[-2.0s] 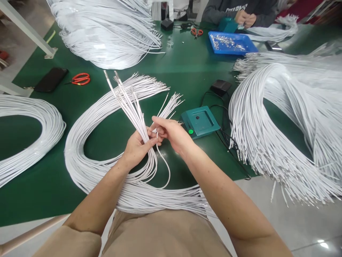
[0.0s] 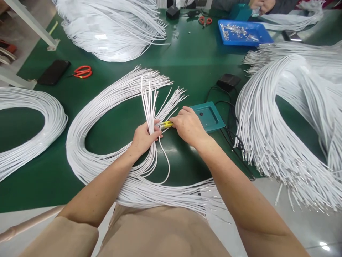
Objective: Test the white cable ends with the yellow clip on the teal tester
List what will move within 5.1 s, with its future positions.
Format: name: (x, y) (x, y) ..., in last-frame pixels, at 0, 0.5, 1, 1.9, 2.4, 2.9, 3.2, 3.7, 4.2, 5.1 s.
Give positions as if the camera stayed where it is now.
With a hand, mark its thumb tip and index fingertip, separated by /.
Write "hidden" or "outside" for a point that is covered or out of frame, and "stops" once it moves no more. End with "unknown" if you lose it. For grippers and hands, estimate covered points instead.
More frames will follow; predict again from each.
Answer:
bunch of white cables: (151, 124) (151, 125) (143, 126) (151, 130) (139, 124) (142, 126) (142, 127) (144, 127) (145, 128) (146, 124)
left hand: (163, 131)/(161, 122) (161, 133)/(160, 123) (157, 132)/(155, 122) (162, 140)/(161, 129) (154, 128)/(147, 126) (157, 134)/(149, 129) (157, 133)/(149, 130) (159, 136)/(152, 132) (157, 134)/(156, 120) (160, 130)/(158, 120)
right hand: (174, 122)/(174, 125) (184, 115)/(186, 102) (157, 145)/(157, 147) (161, 128)/(161, 130) (155, 149)/(160, 157) (153, 125)/(154, 128) (156, 124)/(159, 128) (154, 118)/(159, 131) (158, 126)/(157, 129) (171, 119)/(171, 122)

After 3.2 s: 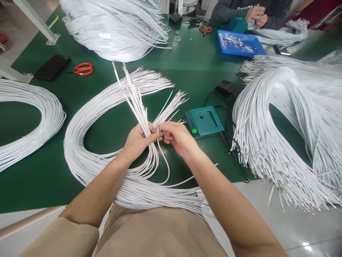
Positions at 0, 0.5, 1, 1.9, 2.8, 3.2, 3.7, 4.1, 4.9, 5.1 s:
bunch of white cables: (145, 127) (147, 128) (148, 129) (149, 125) (154, 126) (147, 127) (148, 127) (150, 130) (142, 127) (145, 129)
left hand: (160, 134)/(152, 131) (162, 137)/(154, 133) (160, 135)/(159, 121) (162, 131)/(160, 121) (164, 134)/(162, 132) (161, 133)/(157, 122) (159, 128)/(159, 126) (164, 139)/(156, 134) (159, 131)/(148, 130) (161, 133)/(152, 132)
right hand: (160, 125)/(162, 130) (159, 119)/(162, 132) (161, 127)/(160, 130) (173, 121)/(172, 124) (186, 117)/(183, 108) (169, 132)/(166, 127) (165, 180)/(161, 182) (160, 119)/(160, 122) (157, 121)/(157, 126) (154, 117)/(155, 127)

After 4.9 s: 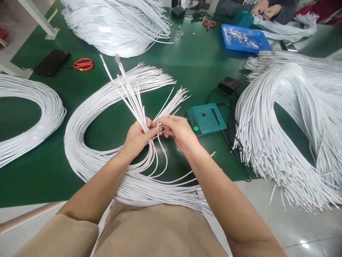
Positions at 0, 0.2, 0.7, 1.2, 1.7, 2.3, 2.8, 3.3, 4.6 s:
bunch of white cables: (143, 124) (146, 126) (146, 125) (150, 124) (153, 123) (155, 123) (148, 125) (151, 126) (146, 125)
left hand: (160, 129)/(149, 127) (162, 130)/(153, 129) (161, 130)/(156, 122) (163, 129)/(162, 119) (165, 129)/(162, 120) (165, 131)/(163, 122) (162, 132)/(157, 119) (164, 133)/(161, 127) (163, 132)/(152, 129)
right hand: (159, 118)/(158, 123) (156, 114)/(156, 124) (163, 115)/(162, 126) (164, 125)/(164, 127) (179, 123)/(176, 122) (190, 114)/(191, 102) (155, 160)/(157, 161) (162, 136)/(165, 139) (161, 119)/(160, 124)

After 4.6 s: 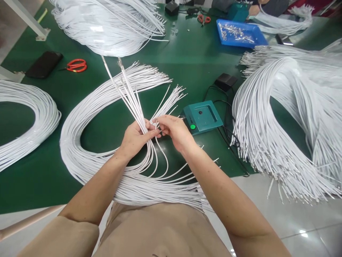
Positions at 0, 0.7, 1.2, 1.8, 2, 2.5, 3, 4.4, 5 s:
bunch of white cables: (142, 125) (143, 126) (146, 126) (147, 123) (149, 122) (150, 123) (151, 123) (153, 131) (158, 135)
left hand: (159, 132)/(148, 129) (160, 132)/(150, 129) (159, 132)/(159, 120) (161, 128)/(157, 118) (163, 128)/(158, 119) (164, 129)/(158, 120) (163, 131)/(159, 121) (168, 139)/(161, 129) (172, 144)/(162, 141)
right hand: (157, 119)/(156, 124) (160, 116)/(160, 127) (161, 123)/(160, 131) (168, 120)/(166, 116) (173, 121)/(171, 121) (174, 121)/(172, 123) (183, 112)/(183, 100) (180, 203)/(172, 197) (176, 121)/(175, 112)

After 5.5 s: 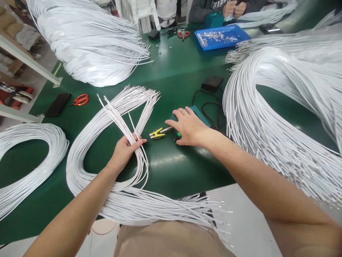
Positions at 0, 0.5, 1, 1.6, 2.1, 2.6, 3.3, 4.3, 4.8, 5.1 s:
teal tester box: (196, 119) (187, 122) stops
left hand: (142, 142)/(137, 140) (150, 145)/(142, 145) (148, 143)/(140, 142) (149, 139)/(140, 140) (146, 139)/(138, 141) (147, 139)/(139, 139) (146, 138)/(142, 124) (143, 137)/(142, 128) (145, 139)/(145, 130) (145, 139)/(145, 130)
right hand: (178, 141)/(168, 122) (139, 126)/(143, 130) (141, 131)/(143, 134) (145, 123)/(145, 134) (144, 125)/(144, 133) (143, 125)/(149, 134) (145, 126)/(145, 132) (149, 131)/(146, 134) (148, 131)/(149, 137) (147, 132)/(147, 138)

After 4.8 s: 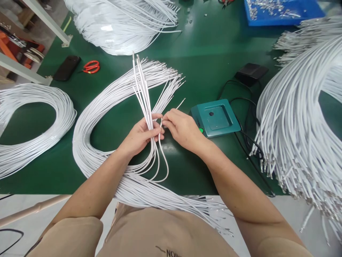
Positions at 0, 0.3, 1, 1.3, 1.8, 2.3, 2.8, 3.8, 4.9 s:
bunch of white cables: (150, 122) (149, 122) (153, 123) (154, 124) (148, 124) (149, 124) (156, 126) (149, 121) (147, 120)
yellow clip: (171, 124) (171, 124) (171, 125) (172, 124) (174, 108) stops
teal tester box: (215, 118) (215, 118) (215, 118) (215, 118) (222, 116) (205, 119) (213, 105) stops
left hand: (162, 129)/(162, 117) (161, 129)/(162, 117) (165, 131)/(163, 121) (167, 133)/(163, 123) (162, 130)/(159, 119) (160, 132)/(161, 126) (165, 136)/(167, 128) (163, 124)/(155, 123) (160, 122)/(154, 118)
right hand: (166, 120)/(165, 127) (165, 121)/(163, 128) (181, 122)/(178, 125) (179, 120)/(177, 118) (183, 116)/(186, 103) (201, 133)/(189, 111) (169, 104)/(168, 113) (158, 118)/(159, 122) (160, 110)/(164, 122)

